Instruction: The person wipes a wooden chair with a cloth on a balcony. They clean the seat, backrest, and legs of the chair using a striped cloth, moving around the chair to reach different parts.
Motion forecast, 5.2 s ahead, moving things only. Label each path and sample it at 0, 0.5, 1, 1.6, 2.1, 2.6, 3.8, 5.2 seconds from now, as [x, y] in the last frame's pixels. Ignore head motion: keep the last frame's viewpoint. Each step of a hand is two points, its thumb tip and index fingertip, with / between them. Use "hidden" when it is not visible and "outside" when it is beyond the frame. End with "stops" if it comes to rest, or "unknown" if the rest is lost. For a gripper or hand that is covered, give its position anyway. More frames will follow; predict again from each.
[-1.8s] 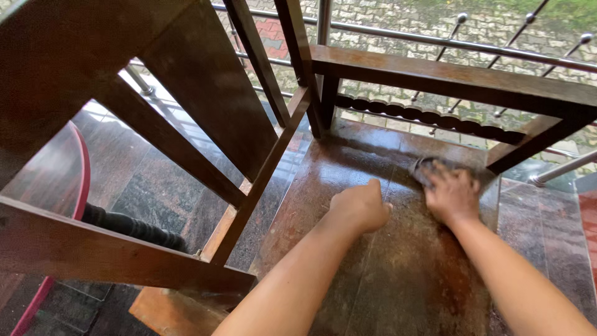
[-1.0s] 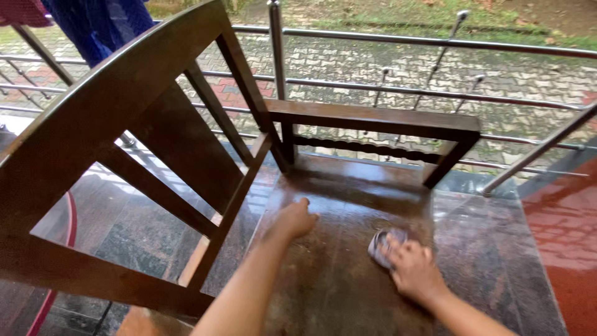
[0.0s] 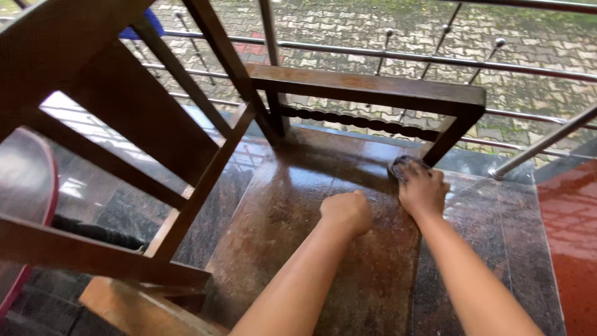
red and white striped cloth: [405, 169] [373, 292] [378, 183] [387, 196] [378, 157] [369, 121] hidden [301, 202]
left hand: [362, 214]/[355, 203] [363, 221]/[362, 215] [378, 227]/[374, 216] [363, 218]/[361, 212] [378, 218]/[373, 213] [368, 227]/[366, 219] [395, 211]/[389, 210] [241, 192]/[247, 189]
right hand: [401, 184]/[400, 168] [385, 322]/[364, 289] [378, 201]/[373, 181] [380, 217]/[387, 194] [361, 239]/[371, 208] [370, 127]/[371, 110] [355, 168]/[363, 145] [298, 219]/[308, 214]

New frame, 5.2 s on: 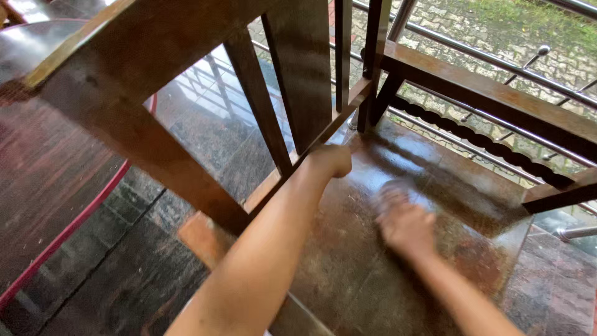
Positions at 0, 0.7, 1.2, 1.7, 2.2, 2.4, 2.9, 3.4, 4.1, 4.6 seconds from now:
red and white striped cloth: [391, 197] [371, 152] [378, 148] [385, 144] [392, 140] [396, 115] [388, 155] [390, 216] [437, 161] [427, 253]
left hand: [339, 164]/[342, 162] [347, 161]/[350, 155] [350, 159]/[351, 149] [355, 162]/[353, 152] [361, 163]/[361, 156] [360, 162]/[362, 154] [362, 161]/[362, 156] [371, 174]/[375, 169] [370, 166]/[374, 159] [369, 170]/[377, 164]
right hand: [384, 213]/[391, 212] [353, 173]/[358, 168] [339, 175]/[350, 159] [315, 213]/[319, 194] [384, 153]/[390, 144] [390, 122]/[395, 112] [379, 175]/[383, 162] [393, 235]/[387, 216] [430, 173]/[435, 162] [428, 280]/[417, 255]

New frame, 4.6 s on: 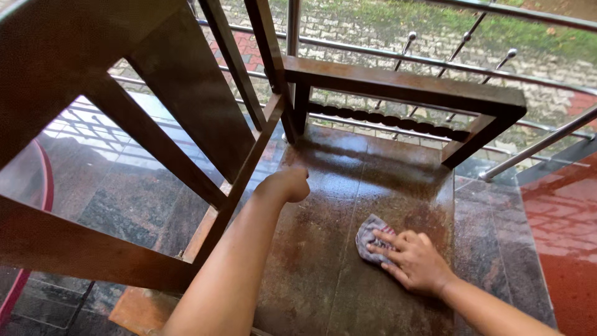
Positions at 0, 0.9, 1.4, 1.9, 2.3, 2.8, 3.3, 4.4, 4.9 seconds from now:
red and white striped cloth: [374, 239] [392, 166] [398, 223] [422, 159] [393, 260] [385, 213] [384, 135] [291, 143] hidden
left hand: [297, 185]/[304, 176] [301, 185]/[305, 175] [294, 186]/[301, 177] [298, 185]/[303, 178] [293, 183]/[299, 175] [296, 178]/[302, 169] [306, 171]/[309, 161] [300, 176]/[297, 162] [297, 178]/[297, 169]
right hand: [384, 264]/[368, 244] [390, 182]/[390, 169] [400, 245]/[389, 226] [417, 176]/[420, 165] [402, 286]/[388, 264] [393, 231]/[388, 215] [375, 141]/[383, 131] [295, 160]/[289, 146] [278, 247]/[277, 230]

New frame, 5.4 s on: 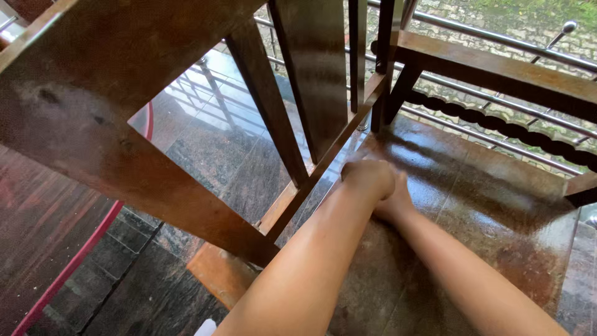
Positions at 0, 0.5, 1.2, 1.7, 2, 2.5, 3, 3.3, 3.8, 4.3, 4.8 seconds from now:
red and white striped cloth: hidden hidden [442, 143] [394, 201] [382, 181] [363, 152] [501, 278] outside [424, 221] [422, 264] outside
left hand: [378, 186]/[381, 174] [376, 192]/[376, 185] [384, 198]/[381, 177] [383, 188]/[381, 172] [388, 184]/[387, 178] [399, 167]/[385, 161] [417, 204]/[417, 171] [475, 305]/[491, 261] [500, 299]/[491, 233] [450, 203]/[426, 153] outside
right hand: [354, 199]/[365, 173] [332, 248]/[337, 234] [435, 148]/[445, 138] [387, 222]/[388, 205] [353, 257]/[347, 242] [357, 170]/[359, 162] [494, 309]/[487, 281] outside [430, 243]/[423, 220] [398, 291]/[397, 277] outside

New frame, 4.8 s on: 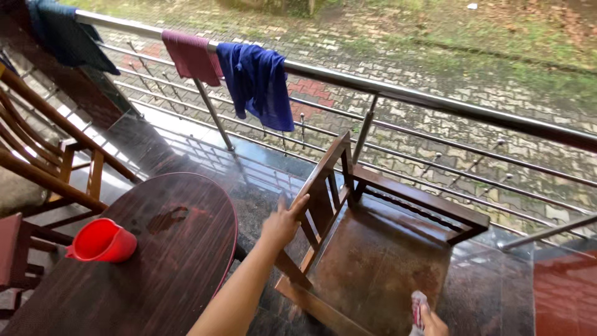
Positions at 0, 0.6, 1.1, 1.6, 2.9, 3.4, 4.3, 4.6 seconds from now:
red and white striped cloth: [419, 310] [469, 292] [452, 265] [399, 282] [376, 301] [321, 266] [318, 262] [368, 295]
left hand: [300, 218]/[307, 192] [309, 203]/[313, 175] [306, 190]/[314, 162] [317, 202]/[329, 181] [326, 201]/[326, 197] stops
right hand: [423, 294]/[414, 292] [497, 281]/[468, 274] [487, 256]/[462, 245] [407, 281]/[401, 271] [366, 327]/[384, 287] [321, 289]/[328, 255] [316, 275]/[328, 258] [360, 307]/[377, 284]

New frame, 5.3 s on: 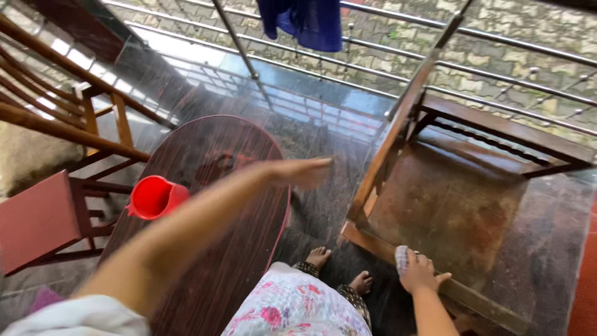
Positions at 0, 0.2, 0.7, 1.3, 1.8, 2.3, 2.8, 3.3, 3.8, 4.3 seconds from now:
red and white striped cloth: [403, 259] [416, 264] [393, 250] [412, 260] [377, 236] [377, 236] [403, 246] [356, 223] [453, 278] [392, 244]
left hand: [329, 159]/[333, 167] [273, 154]/[267, 137] [409, 191]/[410, 183] [384, 169]/[391, 150] [385, 164]/[389, 157] [389, 180]/[384, 172] [388, 170]/[390, 167] [388, 169]/[388, 166] [387, 173]/[383, 171] [385, 172]/[382, 169]
right hand: [407, 269]/[411, 245] [414, 276]/[423, 254] [395, 261]/[401, 241] [410, 271]/[422, 254] [376, 249]/[383, 227] [376, 253]/[384, 225] [397, 259]/[410, 237] [356, 233]/[354, 214] [443, 297]/[461, 268] [392, 255]/[398, 234]

